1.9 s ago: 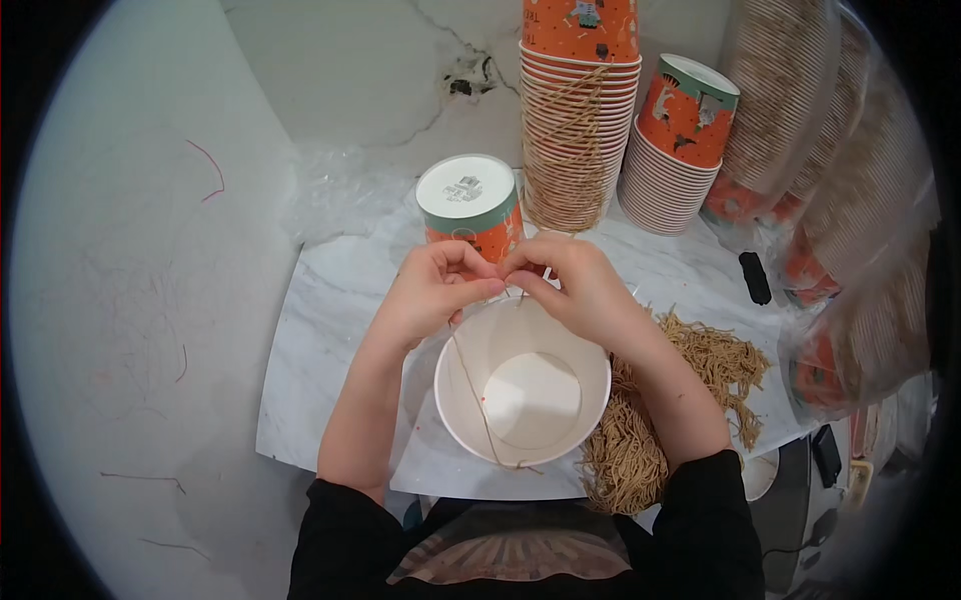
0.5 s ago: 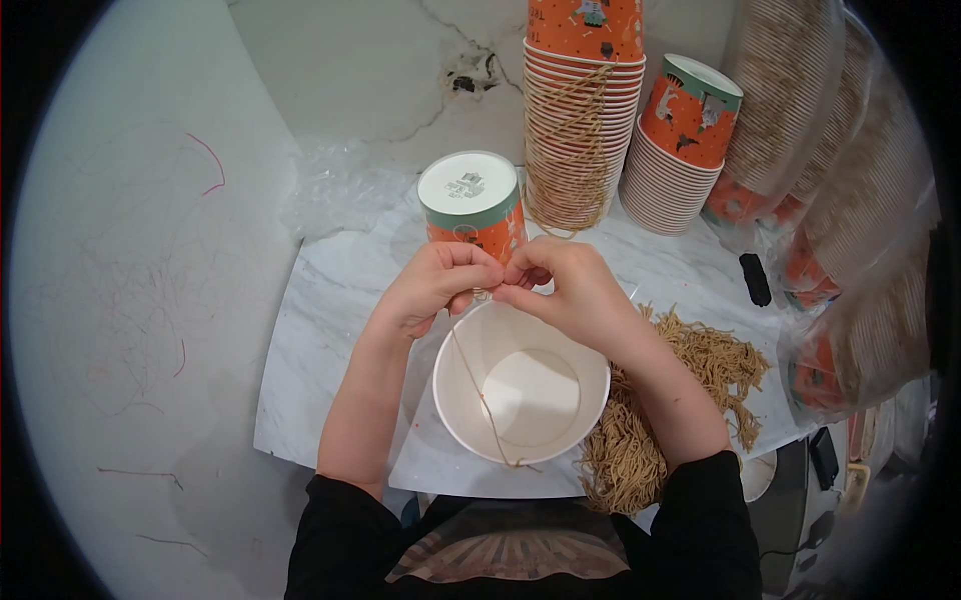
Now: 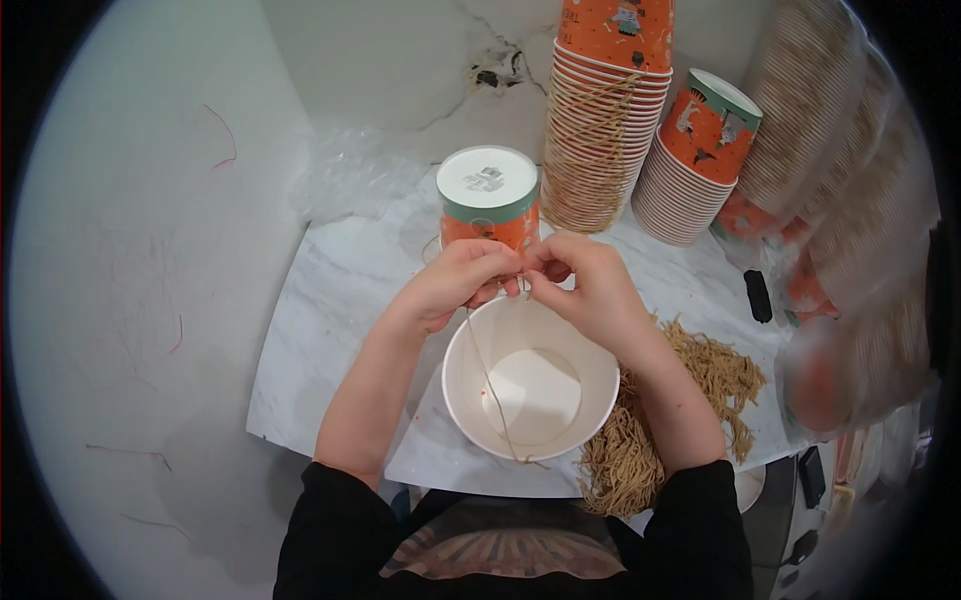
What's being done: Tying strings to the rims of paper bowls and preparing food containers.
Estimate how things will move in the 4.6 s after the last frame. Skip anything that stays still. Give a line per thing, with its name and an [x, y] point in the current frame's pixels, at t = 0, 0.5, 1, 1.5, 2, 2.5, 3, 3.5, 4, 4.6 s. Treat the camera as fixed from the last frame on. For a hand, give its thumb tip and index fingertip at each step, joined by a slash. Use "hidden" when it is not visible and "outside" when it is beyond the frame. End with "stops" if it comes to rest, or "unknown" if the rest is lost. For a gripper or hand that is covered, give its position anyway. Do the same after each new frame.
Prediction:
tan twine string: [490, 384] [489, 382] [492, 382] [495, 381] [484, 374] [475, 372] [477, 365] [471, 366] [478, 370] [481, 370]
left hand: [520, 261]/[519, 274] [521, 272]/[520, 273] [518, 274]/[522, 271] [518, 267]/[521, 258] [514, 276]/[517, 270] [502, 282]/[508, 271] [520, 262]/[514, 253] [519, 266]/[512, 255] [512, 266]/[510, 261] [509, 267]/[501, 262]
right hand: [531, 279]/[538, 270] [535, 277]/[537, 271] [535, 283]/[541, 275] [534, 270]/[540, 262] [532, 270]/[534, 264] [524, 281]/[528, 274] [529, 258]/[529, 261] [521, 266]/[523, 267] stops

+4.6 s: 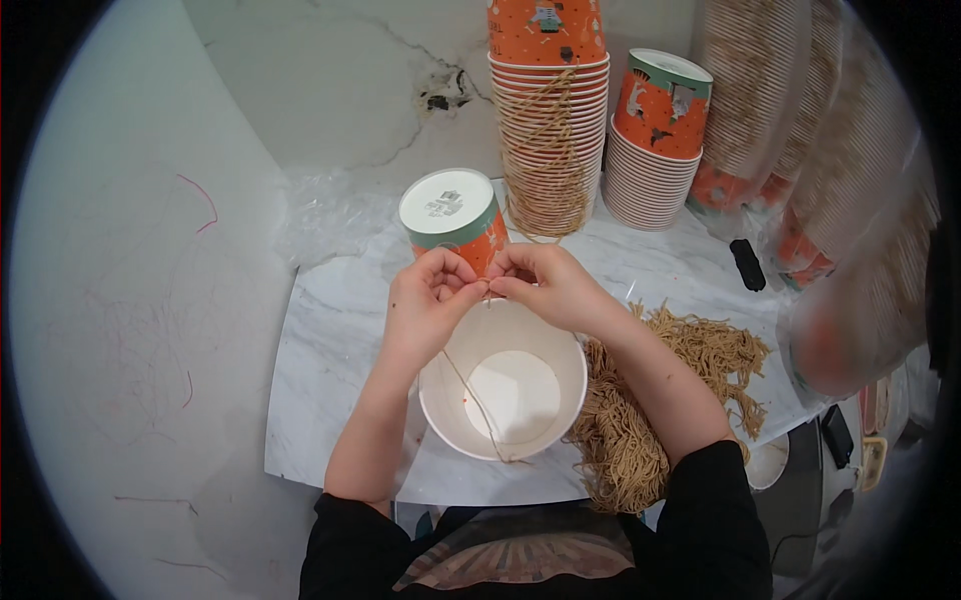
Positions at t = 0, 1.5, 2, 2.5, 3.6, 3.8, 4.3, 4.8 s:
right hand: [494, 287]/[497, 285] [487, 296]/[495, 285] [489, 296]/[499, 288] [501, 305]/[510, 301] [499, 296]/[503, 289] stops

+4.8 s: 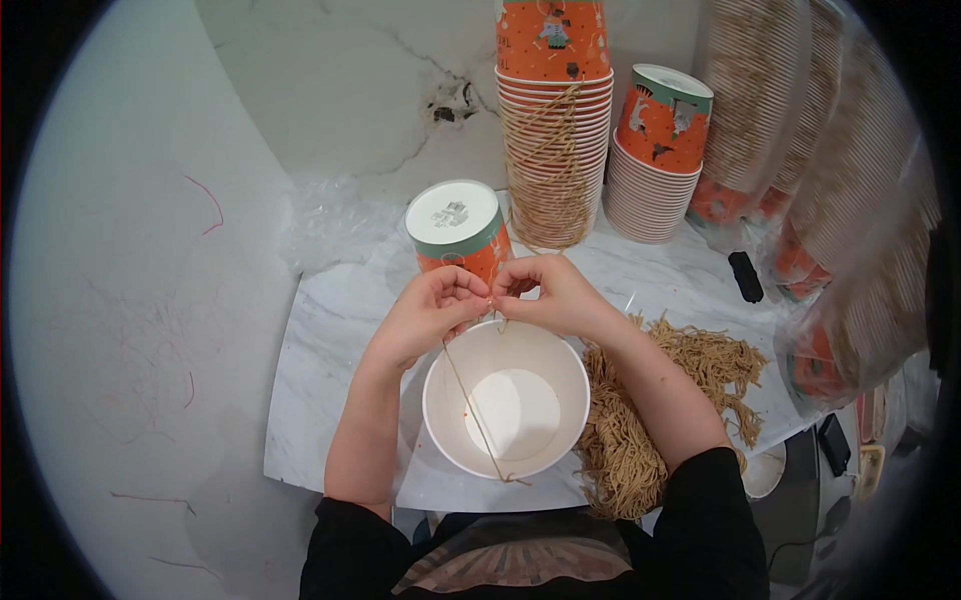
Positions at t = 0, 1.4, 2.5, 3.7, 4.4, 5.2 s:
orange printed paper bowl with white inside: [506, 399] [512, 391] [493, 390] [423, 237] [375, 197] [455, 235]
tan twine string: [467, 396] [466, 396] [458, 403] hidden [454, 323] [461, 314]
left hand: [489, 301]/[486, 296] [481, 299]/[477, 312] [465, 297]/[465, 296] [370, 233]/[399, 219] [379, 238]/[384, 233] [441, 282]/[412, 260]
right hand: [499, 304]/[501, 302] [512, 306]/[506, 306] [527, 333]/[496, 311] [518, 287]/[523, 176] [439, 229]/[481, 141] [495, 260]/[519, 180]

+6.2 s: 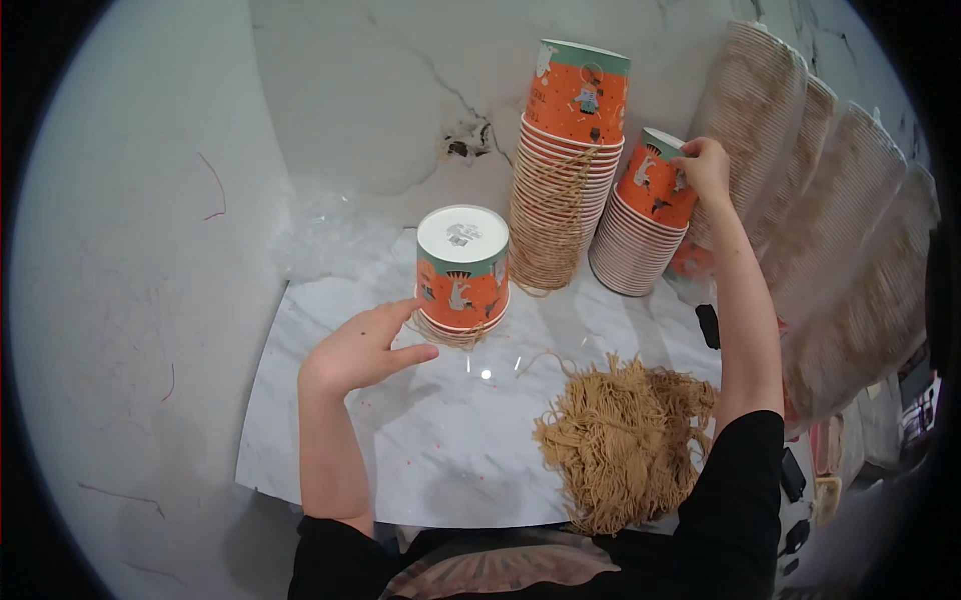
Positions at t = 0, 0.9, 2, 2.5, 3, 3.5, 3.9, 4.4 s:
orange printed paper bowl with white inside: [661, 180] [686, 123] [643, 218] [502, 333] [489, 356] [488, 348] [487, 364] [482, 366]
tan twine string: [545, 354] [545, 354] [545, 354] [545, 354] [541, 354] [537, 337] [641, 293] [469, 303]
left hand: [437, 353]/[423, 304] [453, 365]/[441, 321] [481, 385]/[469, 337] [466, 332]/[472, 309] [460, 352]/[474, 330] [447, 344]/[472, 286] [461, 327]/[473, 294] [460, 295]/[469, 299]
right hand: [675, 162]/[684, 151] [705, 96]/[713, 84] [652, 239]/[666, 228] [596, 315]/[598, 313] [554, 368]/[551, 354] [547, 335]/[544, 333] [595, 122]/[590, 131] [481, 302]/[480, 301]

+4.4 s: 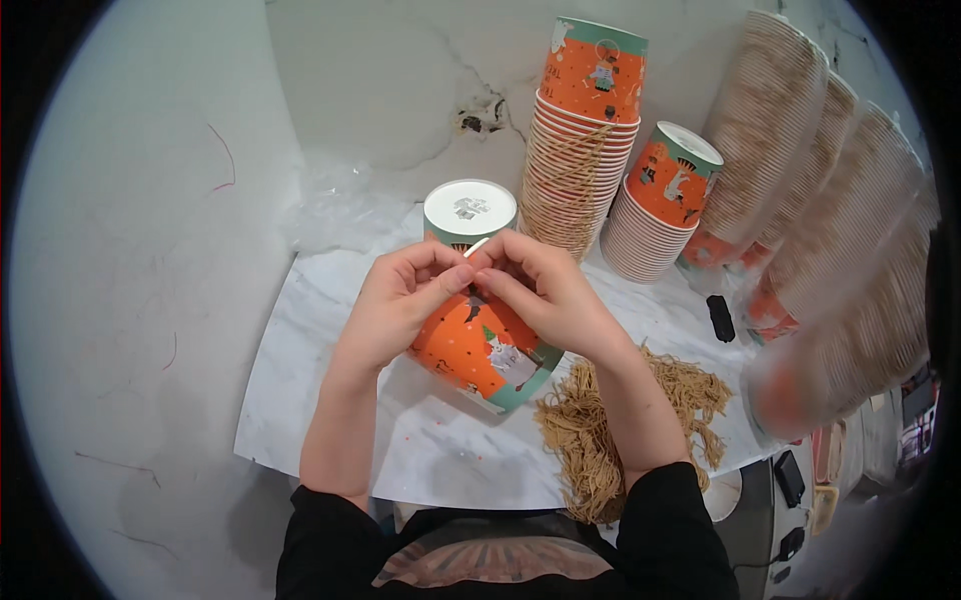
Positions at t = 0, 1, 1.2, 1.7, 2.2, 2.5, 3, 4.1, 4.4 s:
orange printed paper bowl with white inside: [482, 339] [511, 314] [509, 310] [511, 311] [498, 332] [499, 327] [509, 393] [535, 417] [533, 409]
tan twine string: [473, 276] [528, 268] [523, 270] [515, 272] [506, 273] [512, 283] [502, 302] [484, 341] [483, 324]
left hand: [464, 266]/[473, 271] [490, 285]/[492, 244] [500, 299]/[501, 248] [510, 312]/[511, 254] [493, 284]/[509, 279] [488, 280]/[487, 274] [484, 290]/[478, 292] [442, 326]/[450, 284] [498, 338]/[514, 296]
right hand: [485, 275]/[484, 274] [545, 263]/[544, 253] [542, 272]/[542, 264] [536, 280]/[539, 269] [522, 286]/[521, 274] [531, 288]/[527, 277] [514, 299]/[512, 293] [495, 349]/[492, 342] [498, 337]/[496, 331]

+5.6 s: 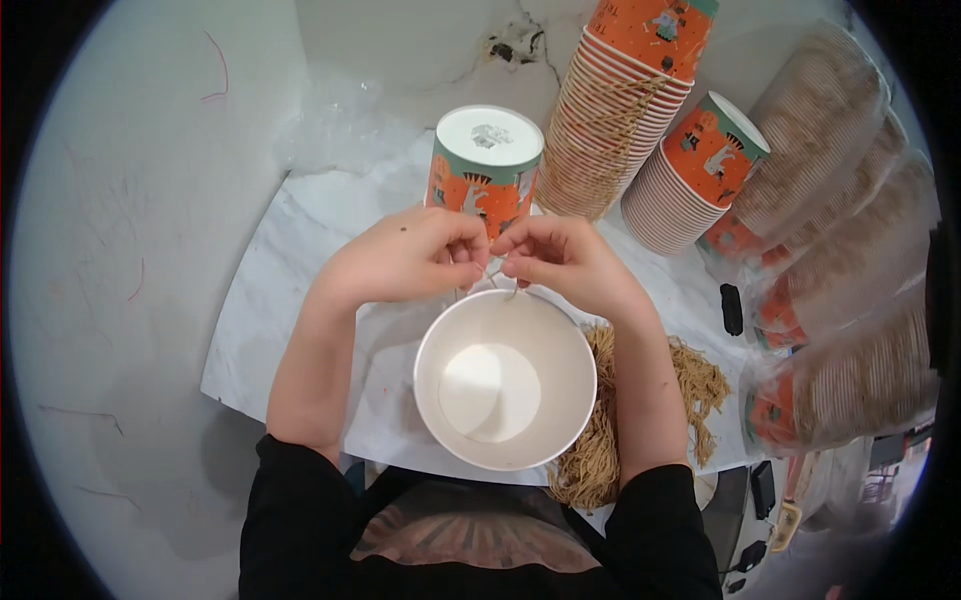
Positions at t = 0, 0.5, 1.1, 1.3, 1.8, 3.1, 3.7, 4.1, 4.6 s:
orange printed paper bowl with white inside: [505, 379] [504, 368] [506, 368] [506, 365] [505, 364] [506, 356] [507, 356] [507, 345] [506, 339]
tan twine string: [494, 279] [501, 267] [502, 265] [507, 271] [480, 266] [506, 260] [508, 270] [513, 254] [516, 250]
left hand: [472, 278]/[468, 273] [493, 262]/[484, 252] [495, 257]/[500, 249] [492, 273]/[500, 273] [499, 250]/[500, 254] [498, 239]/[503, 243] [494, 262]/[501, 256] [507, 246]/[511, 241] [508, 235]/[508, 230]
right hand: [508, 262]/[501, 255] [507, 259]/[512, 242] [514, 272]/[518, 262] [516, 261]/[516, 250] [497, 282]/[514, 267] [517, 255]/[521, 254] [516, 263]/[523, 259] [523, 247]/[527, 245] [524, 231]/[526, 237]

